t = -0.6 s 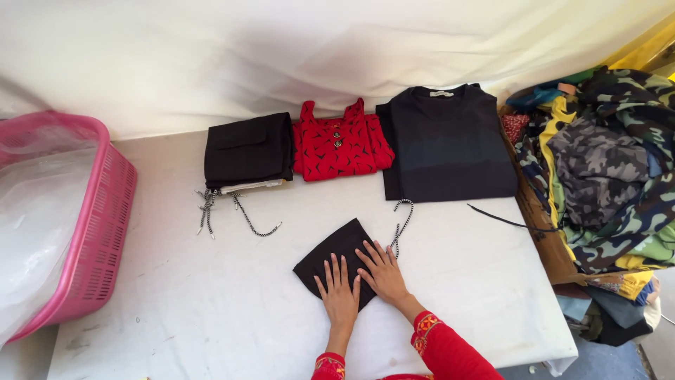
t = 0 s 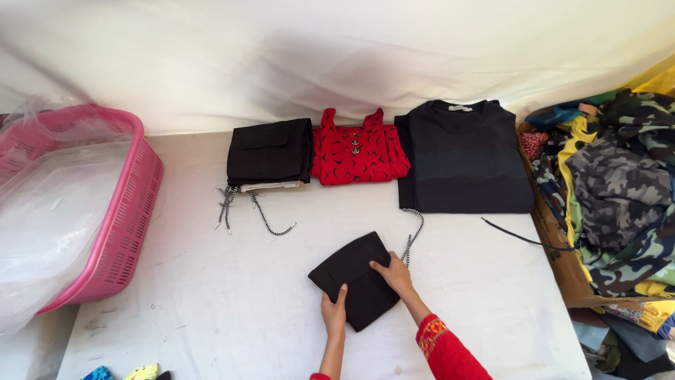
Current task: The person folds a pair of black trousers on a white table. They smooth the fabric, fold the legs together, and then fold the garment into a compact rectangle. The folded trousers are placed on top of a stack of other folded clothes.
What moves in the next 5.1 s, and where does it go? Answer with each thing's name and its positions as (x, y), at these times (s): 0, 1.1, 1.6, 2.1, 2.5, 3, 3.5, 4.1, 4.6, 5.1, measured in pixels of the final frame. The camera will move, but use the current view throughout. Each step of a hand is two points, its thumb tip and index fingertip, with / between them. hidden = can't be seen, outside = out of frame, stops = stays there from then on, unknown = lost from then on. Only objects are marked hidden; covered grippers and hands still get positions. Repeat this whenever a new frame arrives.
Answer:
folded black trousers with striped drawstring: (356, 280) (267, 151) stops
bunch of black-and-white striped drawstrings: (245, 209) (245, 209) (245, 209) (245, 209) (245, 209) (245, 209) (242, 204) (255, 201) stops
left hand: (344, 285)/(328, 283) (251, 141)/(219, 132) (293, 135)/(273, 119) (285, 141)/(270, 128) (300, 198)/(278, 198) (241, 160)/(230, 143) (256, 206)/(215, 207) (278, 203)/(271, 207) (299, 196)/(277, 195) (309, 210)/(288, 204)
right hand: (370, 262)/(385, 255) (291, 140)/(308, 131) (398, 262)/(409, 237) (411, 279)/(420, 255) stops

